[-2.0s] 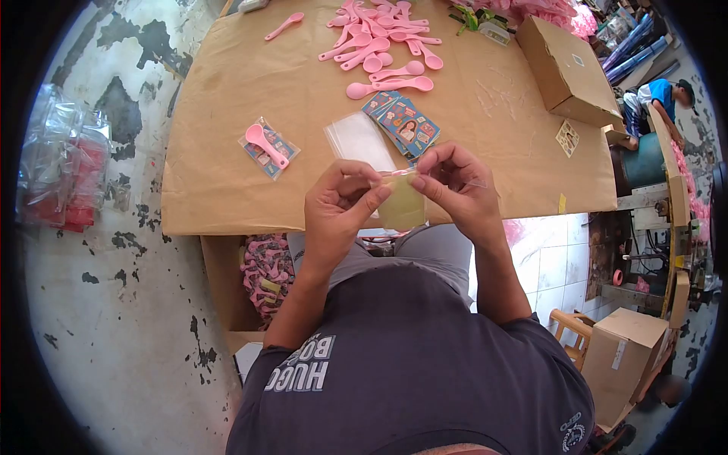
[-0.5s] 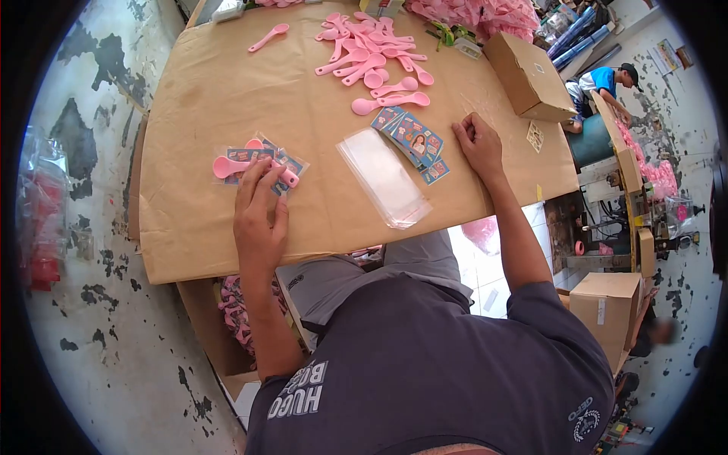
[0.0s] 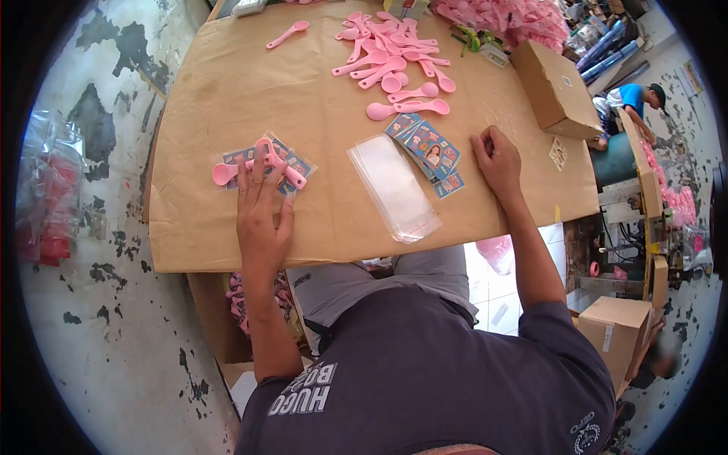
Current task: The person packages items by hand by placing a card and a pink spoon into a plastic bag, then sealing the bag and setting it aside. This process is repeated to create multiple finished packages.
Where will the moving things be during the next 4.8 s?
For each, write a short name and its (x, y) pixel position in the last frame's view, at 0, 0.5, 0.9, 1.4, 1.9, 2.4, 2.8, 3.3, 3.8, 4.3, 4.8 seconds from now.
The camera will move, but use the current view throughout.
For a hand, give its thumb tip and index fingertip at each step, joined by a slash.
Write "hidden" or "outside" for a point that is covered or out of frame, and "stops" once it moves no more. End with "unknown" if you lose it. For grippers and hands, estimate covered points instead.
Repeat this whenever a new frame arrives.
packaged pink spoon with card: (284, 164) (284, 164) (284, 164) (284, 164) (284, 164) (284, 164) (284, 164) (287, 185) stops
left hand: (285, 194)/(281, 159) (317, 188)/(280, 145) (316, 188)/(282, 146) (320, 188)/(292, 148) (314, 192)/(293, 151) (312, 193)/(288, 153) (312, 194)/(278, 152) (310, 191)/(290, 164) (302, 184)/(280, 153) (301, 189)/(285, 159) (389, 216)/(391, 189)
right hand: (475, 135)/(484, 142) (474, 137)/(481, 142) (475, 138)/(483, 143) (475, 141)/(484, 146) (479, 139)/(486, 145) (477, 139)/(485, 144) (499, 129)/(495, 127) (533, 95)/(534, 82) (522, 100)/(519, 89) (490, 88)/(489, 80) (433, 140)/(431, 127)

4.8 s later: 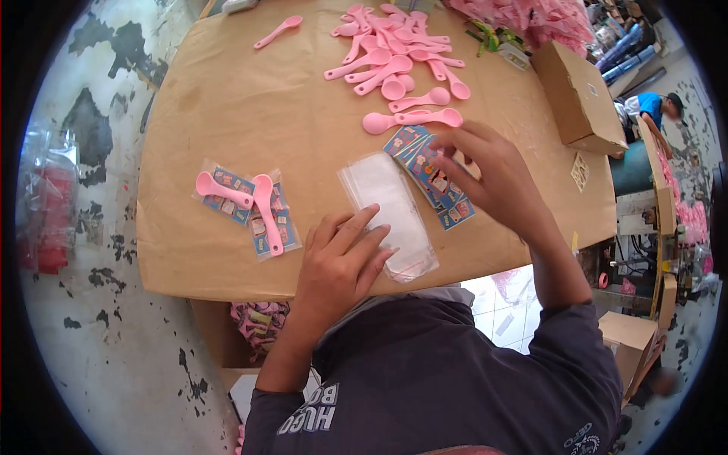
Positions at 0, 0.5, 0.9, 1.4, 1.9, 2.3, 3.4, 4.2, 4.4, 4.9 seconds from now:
clear plastic bag: (389, 214) (382, 203) (383, 200) (380, 207) (373, 206) (353, 202) (372, 200) (368, 205) (356, 216) (372, 205)
blue illustrated card: (438, 173) (438, 173) (438, 173) (438, 173) (438, 173) (452, 158) (407, 211) (369, 210) (381, 221) (373, 208)
left hand: (383, 254)/(386, 223) (369, 238)/(372, 215) (382, 246)/(376, 236) (389, 246)/(382, 232) (387, 213)/(396, 203) (358, 198)/(360, 189) (385, 201)/(378, 176) (390, 207)/(358, 158) (344, 199)/(309, 141) (355, 183)/(344, 133)
right hand: (440, 166)/(439, 149) (415, 235)/(417, 223) (422, 224)/(425, 216) (447, 205)/(450, 195) (461, 180)/(476, 158) (455, 164)/(466, 162) (433, 215)/(427, 212) (411, 204)/(408, 185) (407, 214)/(407, 203) (416, 211)/(418, 202)

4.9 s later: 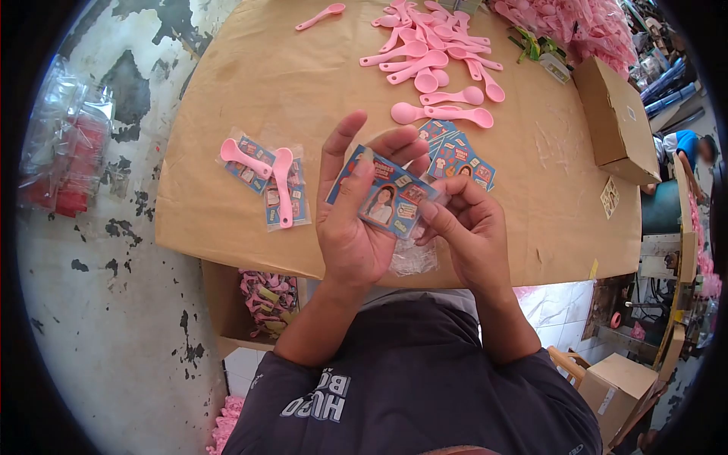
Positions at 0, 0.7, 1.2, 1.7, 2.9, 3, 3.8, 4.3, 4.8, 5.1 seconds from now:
clear plastic bag: (384, 190) (387, 190) (384, 202) (384, 189) (302, 187) (303, 185) (359, 206) (371, 227) (403, 235) (479, 260)
blue illustrated card: (383, 191) (375, 191) (362, 192) (357, 171) (278, 185) (275, 182) (338, 198) (358, 226) (392, 226) (467, 258)
pink plastic spoon: (461, 114) (461, 114) (461, 114) (461, 114) (457, 99) (465, 105) (358, 202) (363, 198) (386, 200) (452, 235)
left hand: (364, 159)/(361, 110) (367, 155)/(361, 101) (346, 153)/(352, 104) (367, 153)/(385, 117) (248, 160)/(270, 139) (246, 160)/(267, 139) (285, 165)/(320, 138) (344, 176)/(375, 149) (375, 166)/(428, 149) (413, 190)/(455, 173)
right hand: (426, 200)/(431, 193) (410, 201)/(412, 192) (399, 206)/(415, 193) (392, 194)/(424, 172) (456, 98)/(445, 82) (491, 111)/(486, 96) (417, 233)/(420, 211) (414, 260)/(432, 242) (454, 227)/(442, 203) (467, 256)/(468, 234)

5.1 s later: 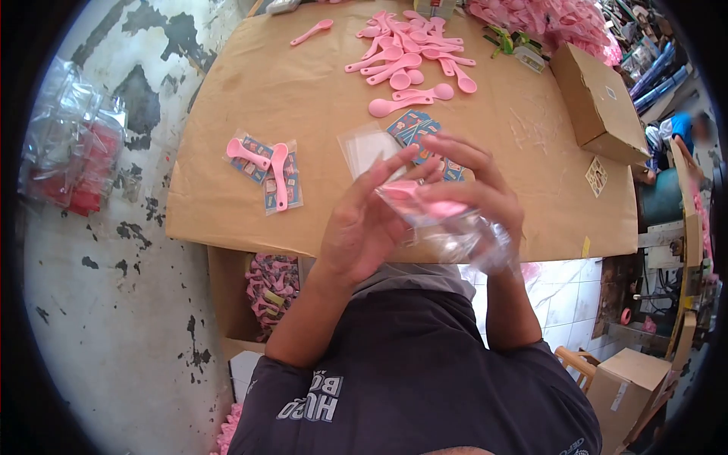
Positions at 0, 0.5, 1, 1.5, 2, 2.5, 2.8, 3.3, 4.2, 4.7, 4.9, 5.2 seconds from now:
clear plastic bag: (441, 216) (420, 203) (415, 211) (421, 201) (411, 198) (414, 199) (388, 187) (397, 181) (406, 188) (287, 134) (265, 156) (265, 156)
blue illustrated card: (421, 205) (417, 214) (411, 223) (417, 217) (406, 214) (404, 216) (388, 186) (396, 181) (406, 190) (287, 138) (265, 159) (265, 159)
pink plastic spoon: (419, 199) (422, 184) hidden hidden hidden (409, 186) (404, 174) (395, 155) (405, 156) (279, 131) (261, 155) (261, 155)
clear plastic bag: (375, 165) (375, 165) (375, 165) (375, 165) (375, 165) (375, 165) (375, 165) (375, 165) (375, 165) (375, 165) (374, 181) (360, 169)
left hand: (375, 156)/(418, 146) (426, 189)/(421, 155) (423, 205)/(417, 149) (425, 190)/(417, 139) (409, 180)/(403, 132) (405, 183)/(399, 141) (379, 150)/(387, 141) (379, 156)/(387, 142) (385, 164)/(374, 131) (271, 148)/(270, 117) (245, 169)/(247, 129) (329, 187)/(342, 183)
right hand: (429, 211)/(422, 186) (437, 208)/(455, 154) (442, 162)/(447, 143) (463, 138)/(468, 123) (437, 141)/(438, 123) (477, 118)/(479, 107) (499, 138)/(495, 131) (414, 151)/(409, 145) (424, 161)/(431, 123) (400, 195)/(400, 167) (391, 219)/(395, 198) (396, 193)/(399, 185)

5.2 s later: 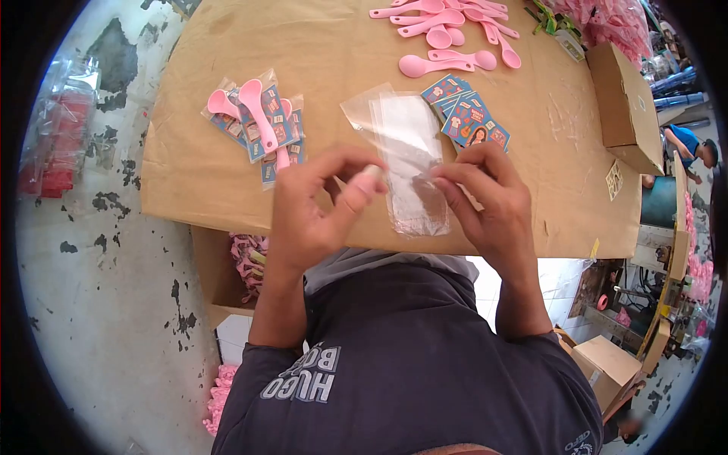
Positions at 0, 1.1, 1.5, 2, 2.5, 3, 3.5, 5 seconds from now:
clear plastic bag: (392, 142) (370, 100) (381, 110) (420, 118) (428, 174) (455, 264) (394, 230) (385, 177)
blue illustrated card: (475, 126) (467, 138) (423, 144) (413, 128) (407, 167) (406, 199) (345, 191) (340, 146)
pink plastic spoon: (428, 66) (428, 66) (428, 66) (428, 66) (428, 66) (428, 66) (428, 66) (418, 180)
left hand: (360, 170)/(374, 162) (376, 113)/(382, 102) (383, 117)/(387, 103) (432, 142)/(431, 120) (407, 144)/(379, 74) (421, 183)/(409, 103) (322, 148)/(338, 116) (294, 116)/(329, 76)
right hand: (440, 181)/(445, 172) (500, 136)/(497, 133) (463, 147)/(456, 137) (462, 151)/(466, 141) (444, 174)/(443, 159) (433, 215)/(456, 208) (486, 241)/(493, 239) (467, 215)/(456, 191)

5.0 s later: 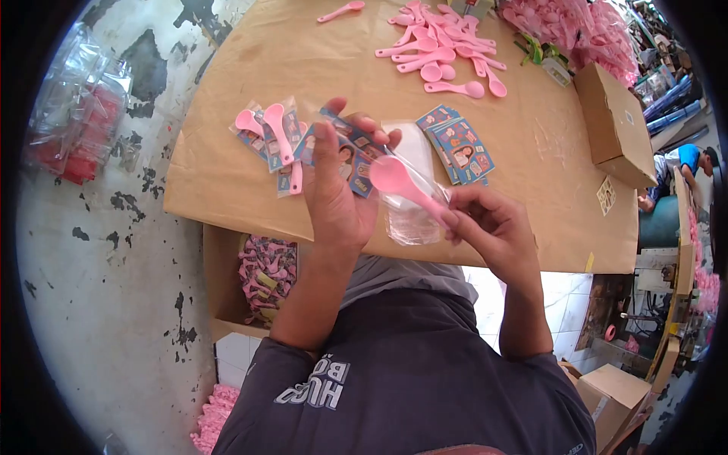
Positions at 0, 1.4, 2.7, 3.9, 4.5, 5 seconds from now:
clear plastic bag: (373, 168) (443, 169) (429, 198) (432, 200) (314, 122) (288, 123)
blue illustrated card: (344, 152) (443, 172) (423, 209) (431, 201) (314, 124) (289, 127)
pink plastic spoon: (409, 190) (454, 138) (430, 178) (430, 172) (313, 124) (287, 120)
clear plastic bag: (412, 176) (412, 176) (412, 176) (412, 176) (412, 176) (402, 162)
left hand: (310, 124)/(338, 99) (411, 144)/(422, 121) (433, 188)/(435, 161) (406, 186)/(406, 174) (315, 143)/(312, 116) (359, 170)/(364, 170)
right hand: (450, 216)/(441, 197) (459, 167)/(468, 129) (559, 146)/(568, 145) (462, 180)/(460, 180) (425, 196)/(437, 167) (431, 189)/(435, 181)

